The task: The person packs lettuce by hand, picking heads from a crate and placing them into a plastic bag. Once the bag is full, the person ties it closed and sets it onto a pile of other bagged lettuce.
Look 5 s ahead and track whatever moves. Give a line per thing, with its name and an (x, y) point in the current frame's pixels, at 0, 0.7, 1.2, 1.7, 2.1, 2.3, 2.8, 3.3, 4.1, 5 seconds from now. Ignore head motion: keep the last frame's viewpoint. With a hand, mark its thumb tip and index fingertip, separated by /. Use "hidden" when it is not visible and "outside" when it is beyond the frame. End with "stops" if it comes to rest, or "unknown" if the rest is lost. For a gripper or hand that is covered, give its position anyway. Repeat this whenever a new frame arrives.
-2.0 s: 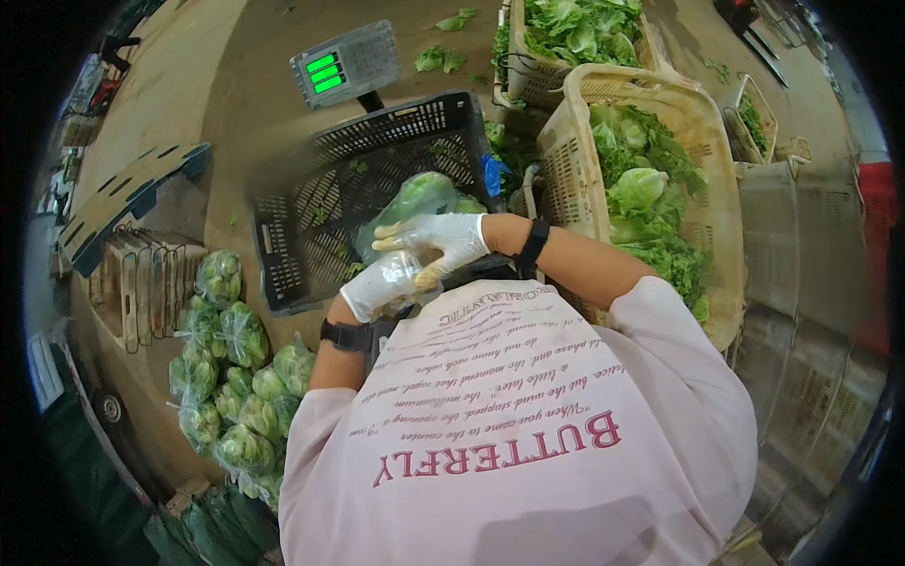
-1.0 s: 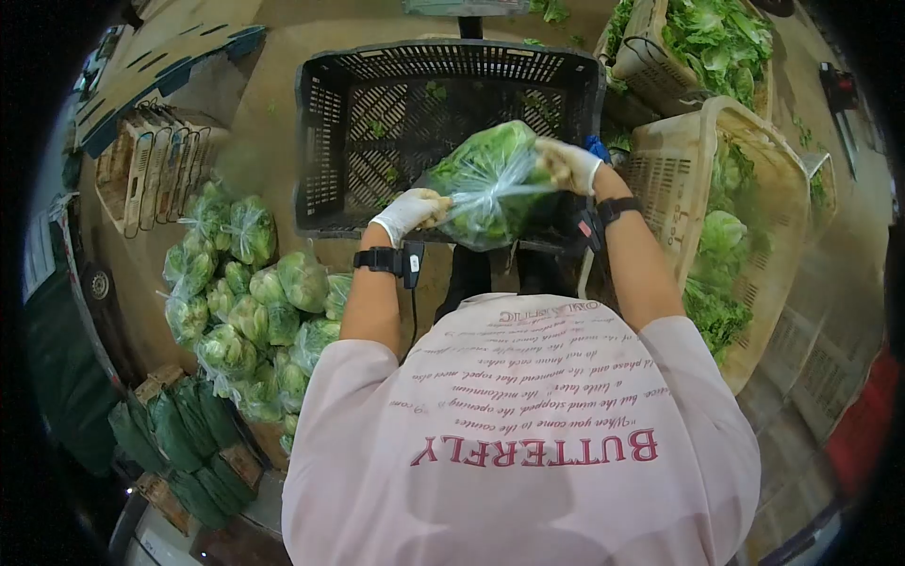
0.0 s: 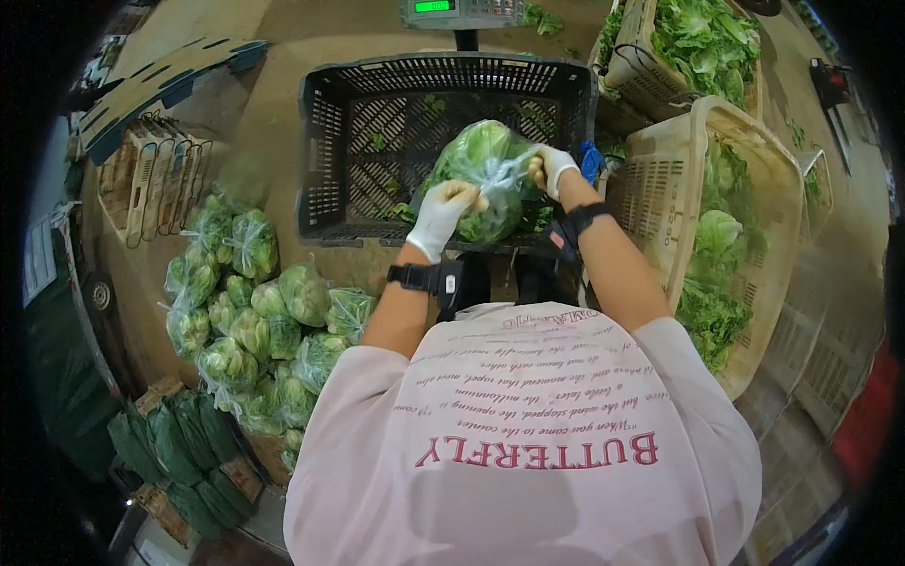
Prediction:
filled clear bag of lettuce: (482, 180) (425, 199) (352, 400) (324, 518) (289, 446) hidden hidden hidden hidden hidden
clear plastic bag: hidden hidden hidden hidden hidden hidden (588, 448) (594, 427) (613, 452) (636, 497)
left hand: (479, 191)/(485, 191) (419, 239)/(425, 236) (341, 436)/(342, 421) (292, 528)/(296, 532) (324, 450)/(328, 450) (343, 397)/(347, 398) (372, 357)/(380, 356) (470, 405)/(467, 392) (589, 450)/(594, 438) (602, 481)/(616, 444)
right hand: (535, 146)/(528, 153) (521, 123)/(513, 119) (358, 514)/(329, 484) (371, 407)/(367, 392) (407, 428)/(406, 419) (483, 451)/(487, 454) (578, 446)/(580, 446) (583, 413)/(584, 413) (603, 455)/(604, 455) (630, 517)/(644, 500)

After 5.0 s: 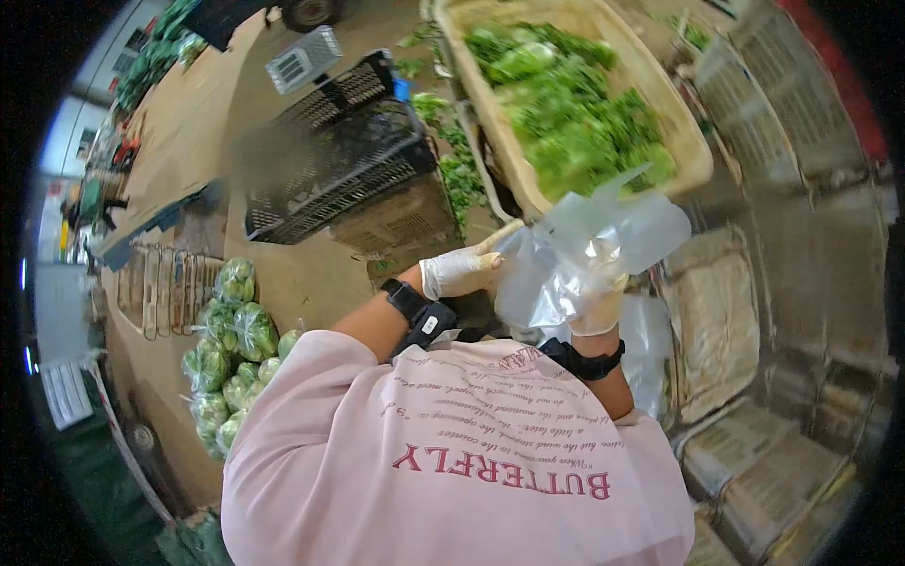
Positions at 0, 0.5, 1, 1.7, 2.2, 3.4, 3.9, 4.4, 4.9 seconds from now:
clear plastic bag: (583, 252) (268, 184) (261, 159) (342, 47) (326, 66) (338, 118) (274, 90) (330, 123) (324, 114)
left hand: (502, 253)/(524, 231) (248, 162)/(251, 149) (237, 138)/(242, 142) (319, 58)/(314, 59) (231, 107)/(238, 101) (283, 157)/(290, 150) (240, 153)/(237, 155) (274, 150)/(276, 144) (272, 141)/(292, 140)
right hand: (585, 272)/(584, 231) (345, 199)/(353, 209) (284, 152)/(294, 146) (338, 48)/(339, 49) (422, 36)/(428, 41) (394, 86)/(392, 74) (347, 65)/(353, 61) (395, 76)/(391, 82) (322, 120)/(331, 117)

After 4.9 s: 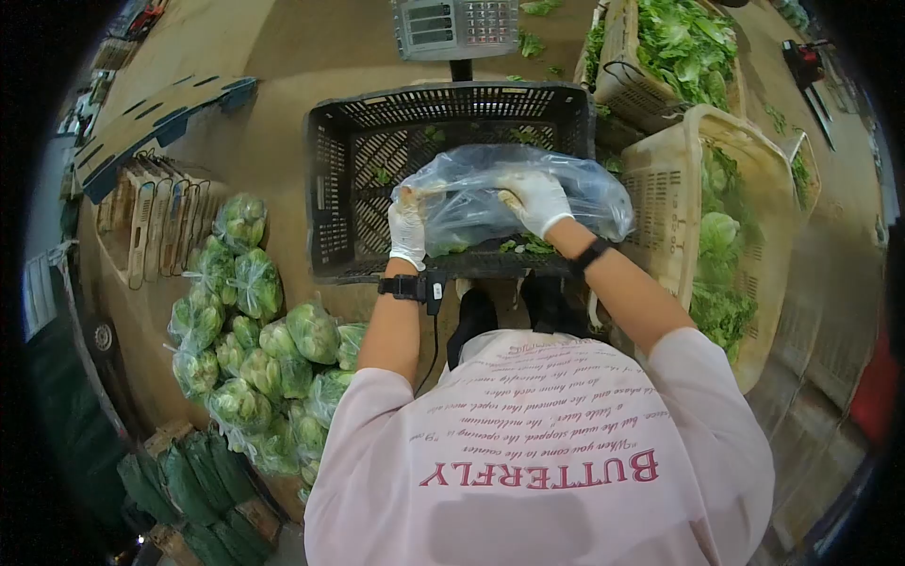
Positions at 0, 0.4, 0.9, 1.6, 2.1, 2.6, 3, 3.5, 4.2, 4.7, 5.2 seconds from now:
clear plastic bag: (509, 195) (497, 206) (492, 202) (493, 202) (491, 200) (492, 204) (489, 203) (489, 205) (497, 206) (529, 220) (499, 197)
large yellow lettuce crate: (714, 241) (714, 241) (714, 241) (714, 241) (695, 259) (688, 268) (707, 251) stops
long green lettuce head: hidden hidden hidden (680, 362) (680, 362) (680, 362) (680, 362) (679, 354) (686, 365) (737, 373) (735, 311)
left hand: (400, 182)/(428, 184) (415, 175)/(430, 176) (428, 190)/(415, 180) (449, 187)/(418, 160) (460, 191)/(445, 171) (489, 186)/(478, 166) (492, 194)/(483, 174) (481, 209)/(474, 193) (507, 191)/(500, 174) (590, 189)/(585, 169) (735, 283)/(725, 272)
right hand: (504, 206)/(511, 197) (504, 225)/(515, 215) (575, 224)/(563, 209) (705, 303)/(710, 297) (796, 301)/(791, 292) (773, 316)/(776, 305) (668, 352)/(661, 339) (672, 353)/(669, 346) (686, 381)/(686, 357) (740, 385)/(754, 351) (776, 271)/(784, 251)

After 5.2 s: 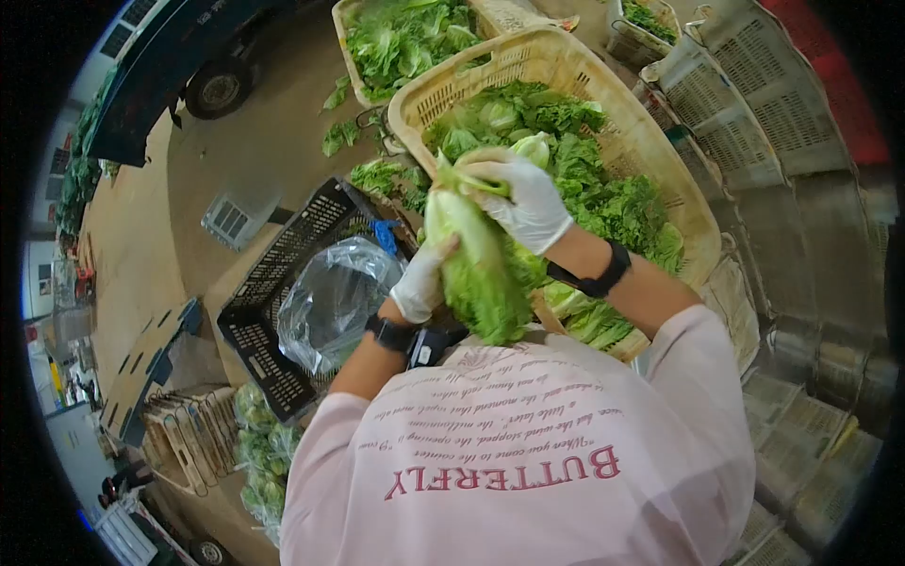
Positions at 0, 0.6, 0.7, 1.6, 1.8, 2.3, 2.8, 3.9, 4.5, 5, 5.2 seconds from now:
clear plastic bag: (337, 301) (337, 301) (337, 301) (337, 301) (337, 301) (361, 290) (360, 286) (360, 301) (357, 299) (357, 299) (339, 304)
long green lettuce head: (474, 258) (392, 266) (386, 272) (363, 328) (342, 345) (307, 319) (355, 277) (372, 273) (372, 273) hidden hidden
pale green lettuce head: (532, 153) (515, 169) (501, 162) (342, 333) (335, 335) (304, 314) (356, 273) (372, 273) (372, 273) hidden hidden
large leafy lettuce head: hidden hidden hidden hidden (479, 123) (479, 123) (479, 123) (481, 120) (532, 151) (394, 260) (338, 310)
left hand: (453, 234)/(474, 220) (355, 263)/(374, 243) (345, 264)/(367, 242) (320, 340)/(346, 317) (306, 350)/(331, 321) (306, 316)/(273, 282) (360, 293)/(341, 246) (361, 287)/(357, 277) (316, 334)/(285, 339) (305, 335)/(306, 339) (325, 327)/(310, 346)
right hand: (468, 180)/(461, 151) (508, 156)/(545, 127) (500, 151)/(526, 107) (316, 300)/(315, 274) (319, 333)/(312, 278) (386, 266)/(388, 254) (404, 216)/(402, 225) (437, 116)/(475, 84) (548, 154)/(537, 151) (390, 253)/(390, 242) (320, 295)/(316, 289)

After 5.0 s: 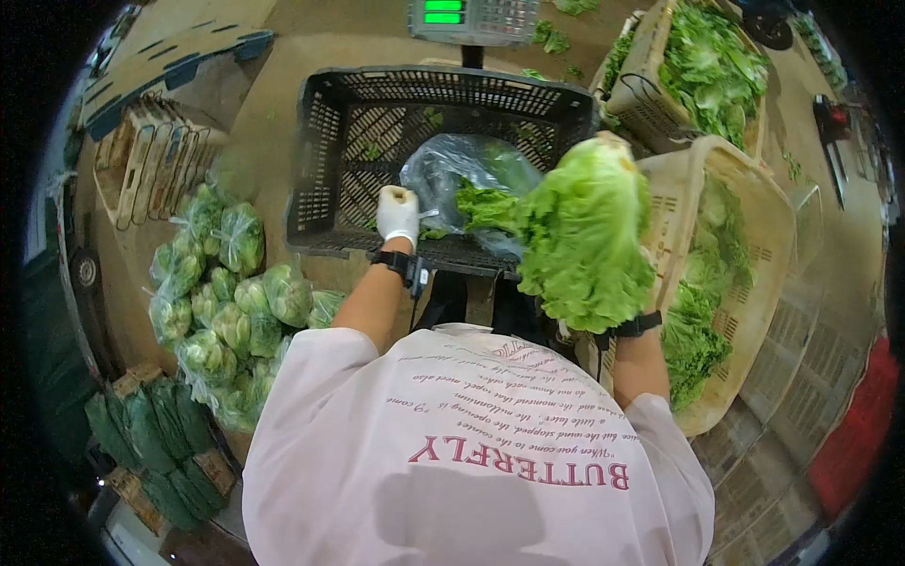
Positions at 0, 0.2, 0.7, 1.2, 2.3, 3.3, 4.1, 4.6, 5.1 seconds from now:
clear plastic bag: (467, 187) (446, 177) (457, 200) (444, 178) (497, 215) (487, 200) (745, 296) stops
large leafy lettuce head: (587, 233) (520, 228) (472, 195) (471, 191) (423, 186) stops
round green lettuce head: hidden hidden hidden hidden hidden (709, 233) (747, 273) (740, 287) (702, 273)
loose lettuce leaf: hidden hidden hidden hidden hidden hidden (766, 314) (826, 173) hidden
left hand: (411, 188)/(406, 190) (425, 192)/(385, 191) (373, 190)/(385, 175) (367, 209)/(387, 178) (339, 200)/(350, 191) (370, 218)/(351, 201) (751, 295)/(774, 229) (744, 278)/(744, 234) (719, 230)/(711, 243)
right hand: (621, 249)/(608, 224) (543, 215)/(519, 189) (464, 194)/(434, 173) (438, 206)/(411, 190) (594, 265)/(589, 239) (735, 251)/(728, 252) (733, 295)/(753, 282) (828, 187)/(828, 166) (734, 228)/(719, 224)

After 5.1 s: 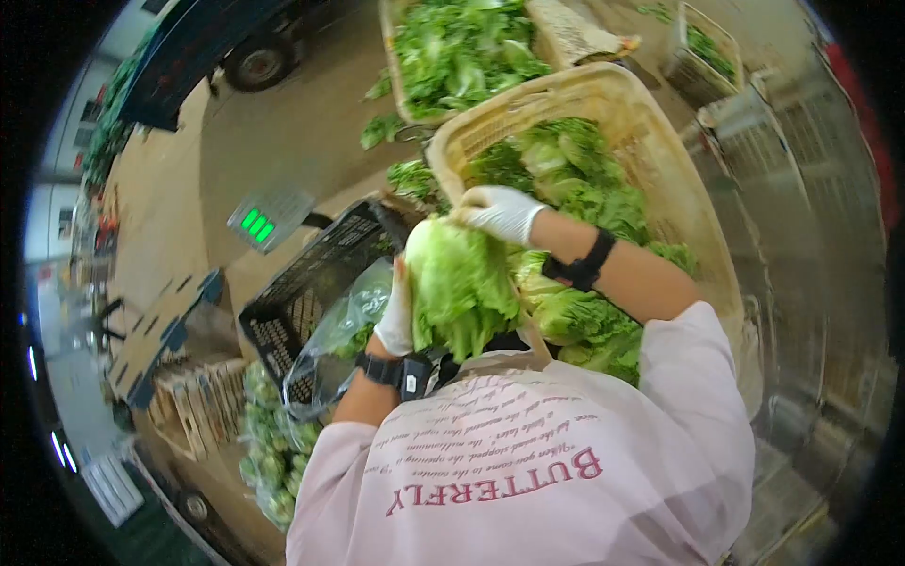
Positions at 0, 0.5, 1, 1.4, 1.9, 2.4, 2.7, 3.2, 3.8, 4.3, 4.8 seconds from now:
clear plastic bag: (339, 337) (339, 337) (339, 337) (339, 337) (339, 337) (282, 390) (277, 395) (258, 402) (262, 410) (257, 400) (249, 410)
round green lettuce head: (458, 283) (434, 299) (386, 314) (359, 340) (356, 323) (316, 383) (318, 361) (344, 339) (274, 352) (325, 356) (331, 363)
left hand: (408, 254)/(452, 247) (386, 281)/(418, 260) (341, 283)/(366, 252) (317, 316)/(344, 288) (321, 335)/(348, 299) (295, 392)/(290, 394) (296, 396)/(295, 387) (290, 408)/(280, 391) (287, 408)/(279, 389) (285, 405)/(294, 386) (277, 413)/(282, 394)
right hand: (450, 217)/(460, 217) (422, 210)/(428, 212) (543, 91)/(553, 82) (588, 140)/(598, 137) (378, 330)/(361, 242) (313, 385)/(301, 351) (307, 373)/(304, 356) (323, 323)/(343, 329) (287, 371)/(273, 336) (337, 375)/(315, 356) (339, 376)/(316, 365)

